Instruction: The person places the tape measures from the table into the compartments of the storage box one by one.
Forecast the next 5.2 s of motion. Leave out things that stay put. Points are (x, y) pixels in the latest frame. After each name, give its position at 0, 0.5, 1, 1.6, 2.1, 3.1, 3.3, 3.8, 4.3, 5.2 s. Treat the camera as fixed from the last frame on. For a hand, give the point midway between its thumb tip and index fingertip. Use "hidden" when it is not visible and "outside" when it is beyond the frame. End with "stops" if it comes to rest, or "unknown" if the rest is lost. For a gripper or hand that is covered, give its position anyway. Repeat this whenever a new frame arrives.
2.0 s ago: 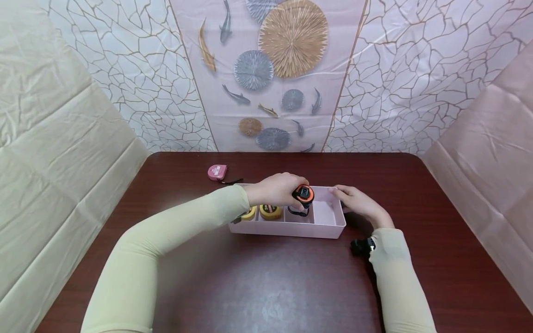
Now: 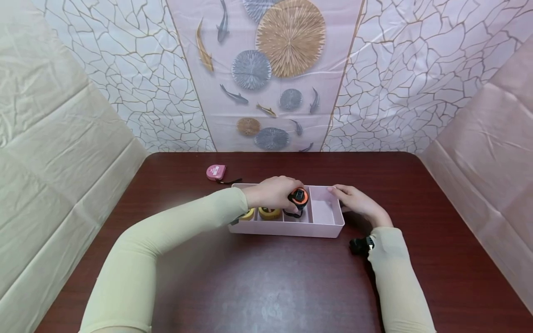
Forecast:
left hand: (306, 200) (305, 199) (305, 201) (307, 189) (304, 185) (294, 165) (290, 160) (281, 144) (272, 140) (244, 137)

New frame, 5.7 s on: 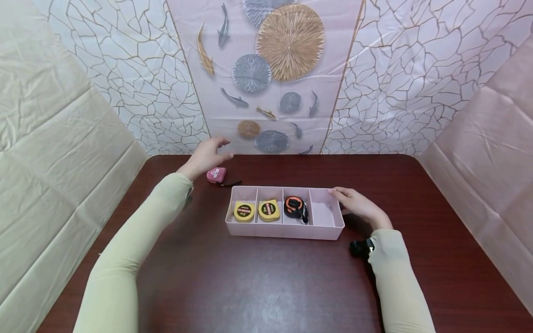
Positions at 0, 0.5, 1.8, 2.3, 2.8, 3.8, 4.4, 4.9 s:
pink tape measure: (216, 175) (216, 175) (216, 175) (218, 175) (219, 175) (218, 174) (218, 173) (211, 163)
left hand: (237, 148) (229, 154) (222, 168) (224, 173) (225, 174) (225, 174) (225, 174) (219, 165)

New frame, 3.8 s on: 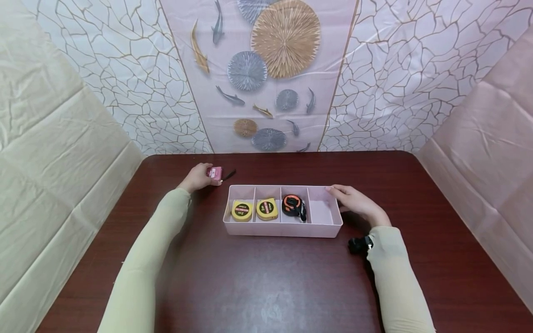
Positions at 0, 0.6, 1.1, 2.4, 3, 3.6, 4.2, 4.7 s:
pink tape measure: (215, 173) (214, 173) (207, 163) (182, 135) (167, 115) (172, 110) (193, 100) (221, 101)
left hand: (222, 173) (222, 173) (216, 164) (194, 139) (181, 118) (187, 113) (207, 104) (233, 105)

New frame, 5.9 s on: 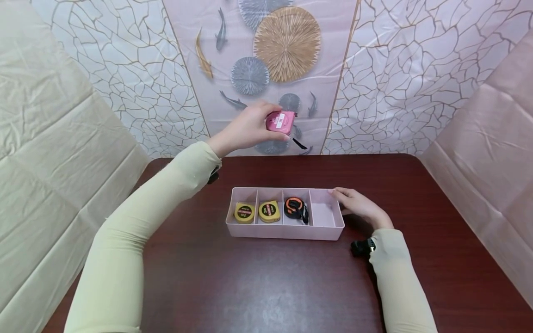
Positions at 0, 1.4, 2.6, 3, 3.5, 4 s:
pink tape measure: (281, 122) (310, 170) (317, 189) (319, 193) (319, 198) (318, 204)
left hand: (291, 125) (320, 172) (326, 190) (327, 194) (327, 198) (328, 206)

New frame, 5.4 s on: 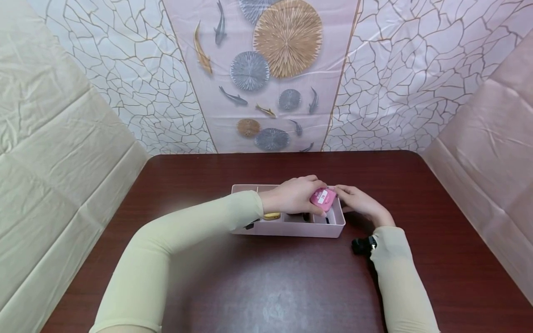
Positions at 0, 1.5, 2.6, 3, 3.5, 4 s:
pink tape measure: (323, 198) (323, 199) (325, 217) stops
left hand: (331, 200) (328, 202) (325, 194) (316, 191) (301, 186) (284, 177)

